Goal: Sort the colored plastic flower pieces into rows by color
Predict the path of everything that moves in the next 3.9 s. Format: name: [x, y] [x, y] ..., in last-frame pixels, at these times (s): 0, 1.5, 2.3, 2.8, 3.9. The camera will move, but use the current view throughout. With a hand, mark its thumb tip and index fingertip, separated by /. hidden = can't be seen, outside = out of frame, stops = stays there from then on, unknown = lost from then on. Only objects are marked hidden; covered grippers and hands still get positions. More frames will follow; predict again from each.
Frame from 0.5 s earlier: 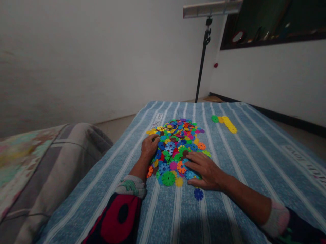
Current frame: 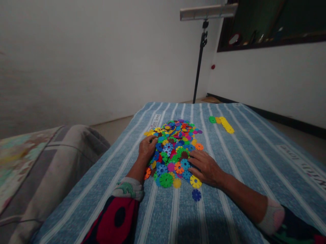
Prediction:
right hand: [189, 169]/[187, 163] [191, 163]/[190, 161] [190, 143]/[187, 141] [185, 141]/[185, 143] [194, 141]/[194, 141]

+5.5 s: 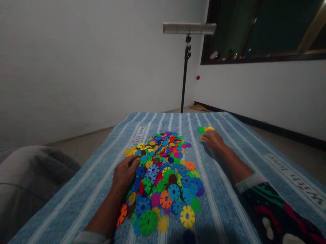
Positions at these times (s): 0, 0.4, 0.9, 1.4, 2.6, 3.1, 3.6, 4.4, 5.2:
golden yellow plastic flower piece: [202, 138] [208, 132] stops
golden yellow plastic flower piece: [183, 163] [183, 163] [183, 163] [183, 163] [183, 163] [185, 165] [185, 166] [195, 155] [195, 154]
right hand: [202, 137]/[203, 141] [210, 131]/[210, 133] [211, 131]/[210, 132] [210, 134]/[209, 136] [184, 166]/[188, 167] [187, 173]/[185, 166] [187, 168]/[188, 166] [196, 153]/[197, 154] [197, 153]/[197, 154]

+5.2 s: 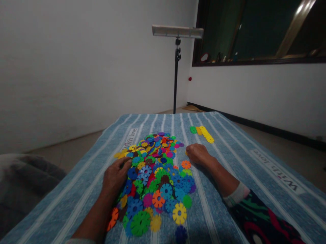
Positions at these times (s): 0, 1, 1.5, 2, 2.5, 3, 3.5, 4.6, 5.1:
golden yellow plastic flower piece: [187, 154] [201, 133] [200, 134] [199, 134] [200, 135] stops
right hand: [190, 153]/[189, 154] [201, 133]/[200, 134] [201, 134]/[200, 132] [199, 135]/[197, 135] [198, 134]/[197, 135] [188, 149]/[187, 151] [186, 161]/[184, 163] [184, 164]/[186, 168] [184, 165]/[186, 168]

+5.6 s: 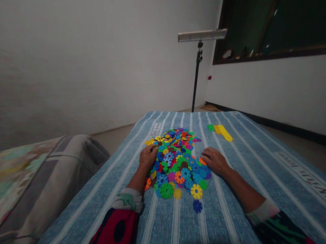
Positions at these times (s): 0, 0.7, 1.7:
right hand: [201, 156]/[201, 158] [191, 163]/[191, 160] [180, 176]/[178, 162]

